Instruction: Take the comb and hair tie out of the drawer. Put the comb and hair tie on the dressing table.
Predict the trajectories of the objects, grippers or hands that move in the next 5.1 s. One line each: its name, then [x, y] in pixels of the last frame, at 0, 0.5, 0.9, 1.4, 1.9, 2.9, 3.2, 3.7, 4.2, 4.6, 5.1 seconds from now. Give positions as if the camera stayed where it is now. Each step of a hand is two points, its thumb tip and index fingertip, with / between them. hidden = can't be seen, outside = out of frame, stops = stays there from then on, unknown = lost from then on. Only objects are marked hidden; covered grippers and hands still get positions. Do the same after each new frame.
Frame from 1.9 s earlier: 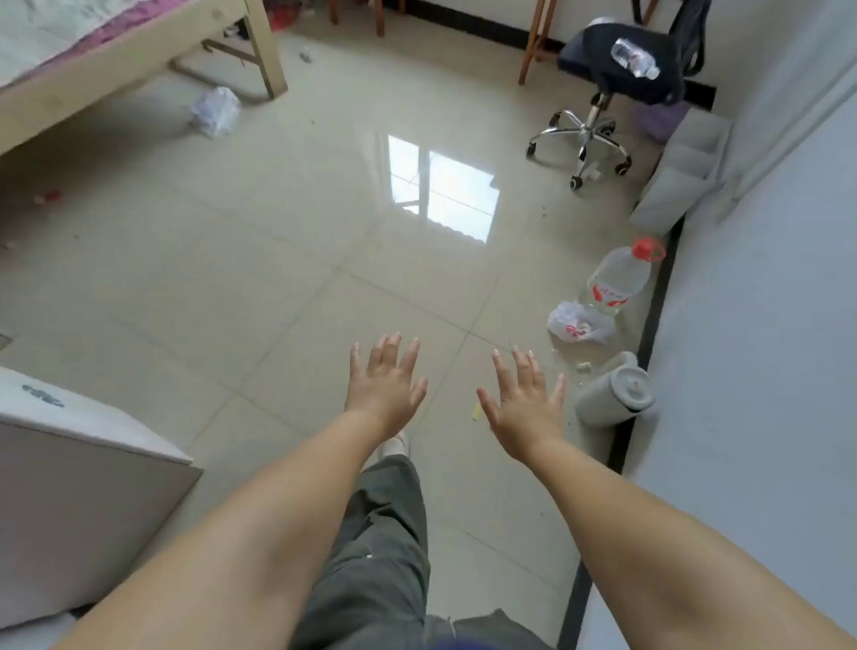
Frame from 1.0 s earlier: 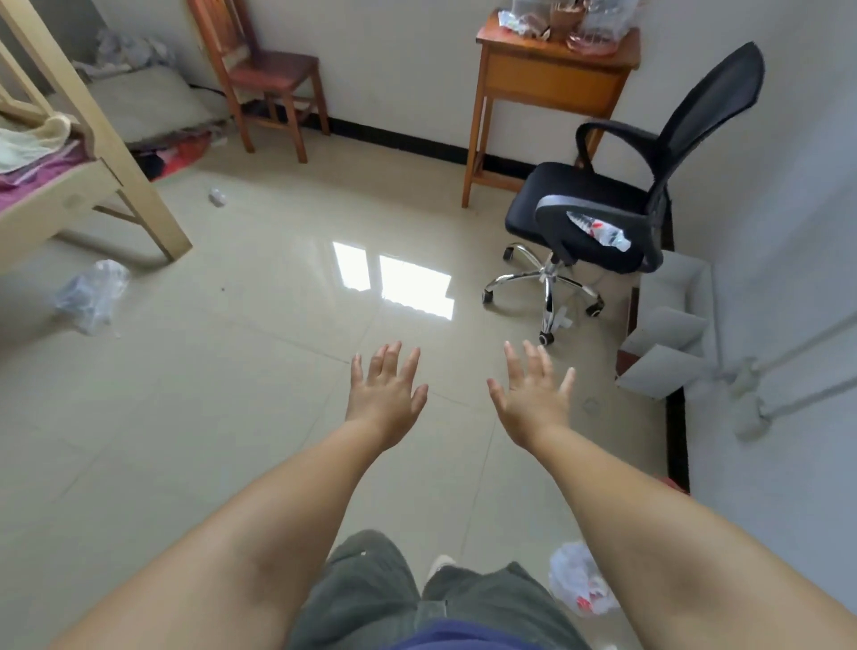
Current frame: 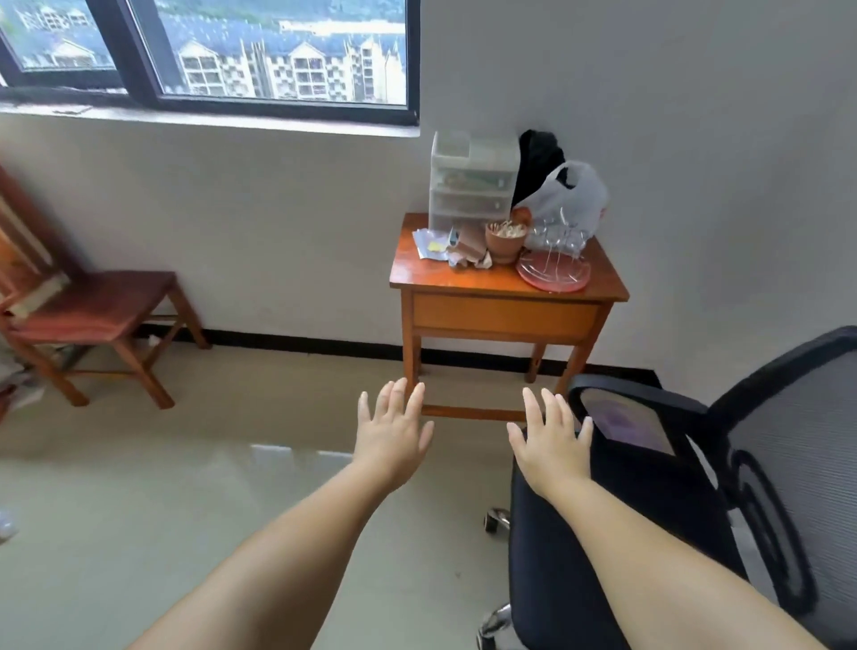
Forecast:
pair of teal combs: hidden hidden hidden [455, 124] [455, 124] [470, 171] [473, 168] [412, 148] [133, 338] outside hidden
beige scrunchie hair tie: hidden hidden hidden [453, 186] [453, 186] [460, 221] [461, 211] [394, 199] [76, 441] outside hidden
left hand: [428, 415]/[417, 377] [411, 237]/[408, 219] [434, 166]/[426, 157] [437, 152]/[444, 157] [436, 157]/[430, 153] [449, 213]/[453, 205] [457, 198]/[457, 199] [387, 193]/[388, 191] [66, 444]/[59, 443] outside unknown
right hand: [513, 421]/[529, 387] [467, 245]/[481, 233] [472, 186]/[479, 189] [475, 205]/[474, 195] [479, 212]/[473, 209] [479, 212]/[485, 209] [484, 209]/[482, 207] [418, 189]/[416, 188] [154, 378]/[144, 378] outside unknown

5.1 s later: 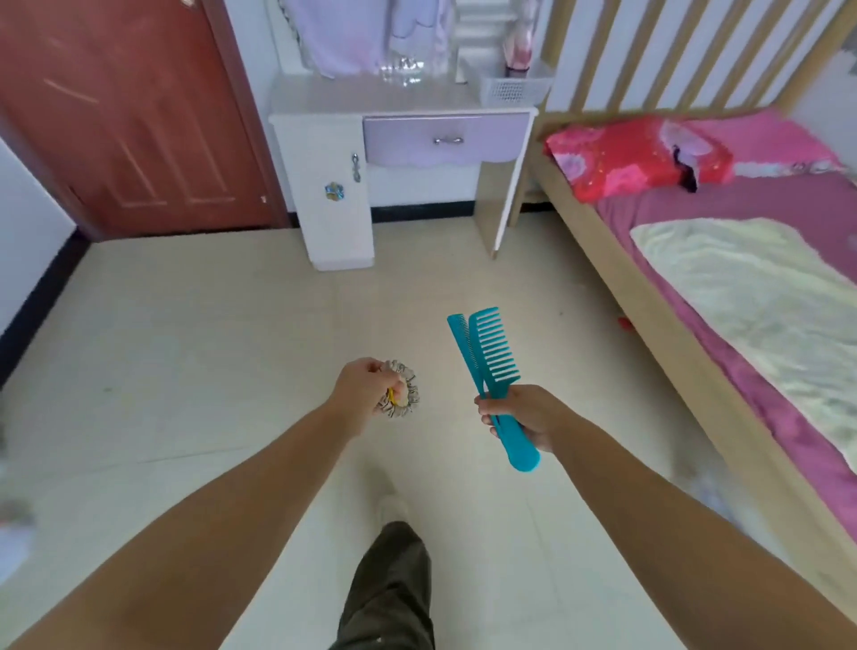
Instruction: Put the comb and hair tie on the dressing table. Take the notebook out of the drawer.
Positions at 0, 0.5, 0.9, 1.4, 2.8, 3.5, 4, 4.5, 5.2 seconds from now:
pair of teal combs: [497, 385] [477, 173] [468, 103] [447, 85] [439, 93] stops
beige scrunchie hair tie: [398, 389] [419, 176] [422, 106] [418, 83] hidden hidden hidden hidden hidden
left hand: [398, 377]/[394, 375] [420, 180]/[419, 175] [419, 109]/[419, 106] [419, 88]/[419, 87] [433, 83]/[441, 80] [458, 236]/[481, 244] [367, 559]/[386, 617] unknown
right hand: [474, 411]/[477, 404] [466, 194]/[469, 196] [459, 121]/[462, 120] [441, 100]/[444, 101] [467, 96]/[476, 102] [399, 258]/[413, 281] [192, 603]/outside unknown

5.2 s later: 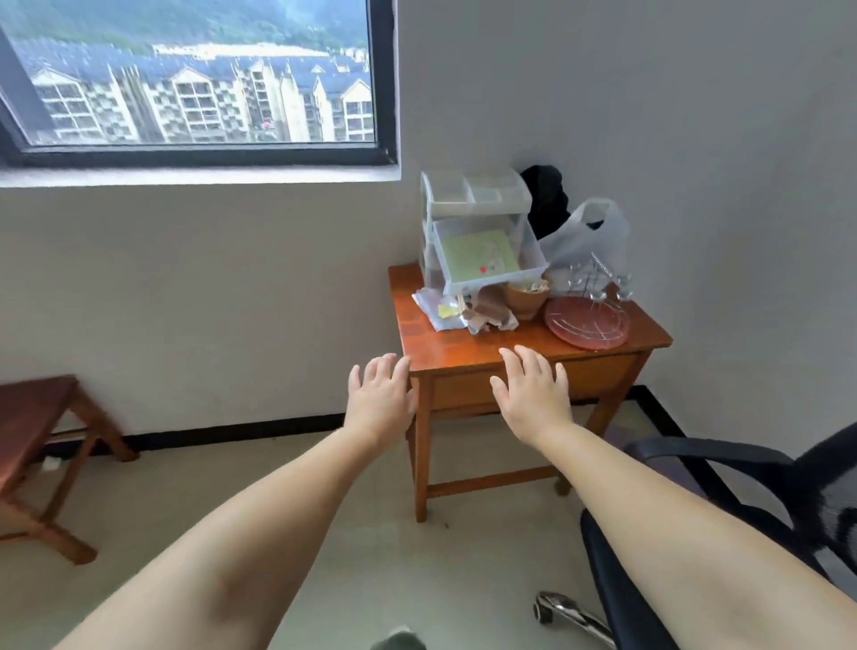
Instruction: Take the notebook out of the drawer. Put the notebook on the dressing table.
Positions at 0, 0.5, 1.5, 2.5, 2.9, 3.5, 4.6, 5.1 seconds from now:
translucent plastic drawer: [487, 253] [487, 253] [488, 233] [485, 230] hidden hidden hidden hidden
green cartoon notebook: [481, 255] [476, 257] [502, 269] [381, 265] [290, 419] hidden hidden hidden
left hand: [409, 388]/[405, 356] [458, 297]/[438, 273] [452, 250]/[432, 253] [389, 278]/[392, 277] [289, 447]/[292, 440] unknown
right hand: [498, 378]/[506, 351] [501, 254]/[506, 245] [520, 238]/[507, 247] [417, 266]/[402, 263] [315, 375]/[305, 387] unknown

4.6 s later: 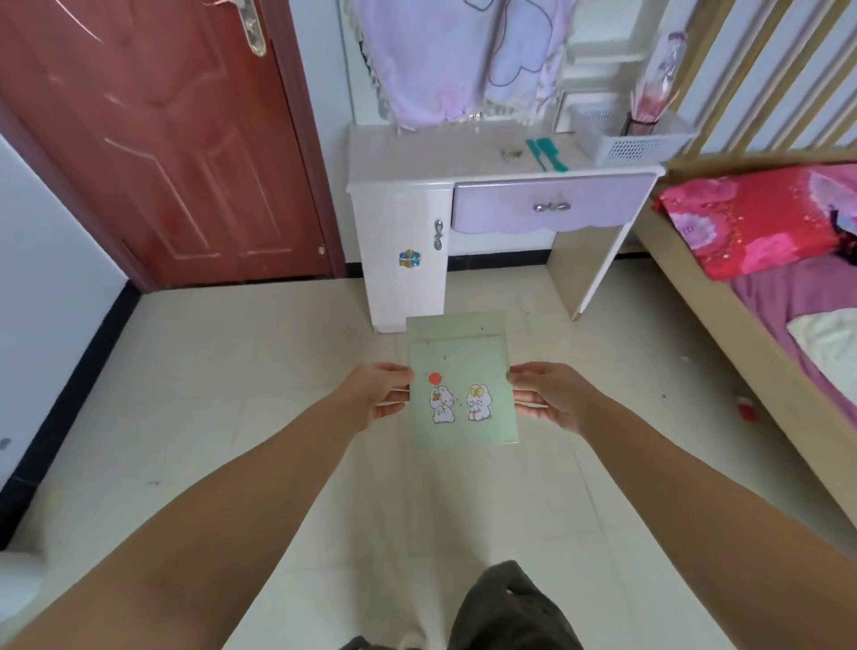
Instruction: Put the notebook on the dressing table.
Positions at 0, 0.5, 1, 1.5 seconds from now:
green cartoon notebook: [462, 379] [467, 205] [466, 158] [468, 164]
left hand: [416, 374]/[415, 371] [440, 203]/[440, 202] [446, 151]/[442, 152] [457, 158]/[445, 162]
right hand: [505, 378]/[502, 374] [495, 202]/[493, 203] [482, 152]/[489, 161] [480, 159]/[491, 165]

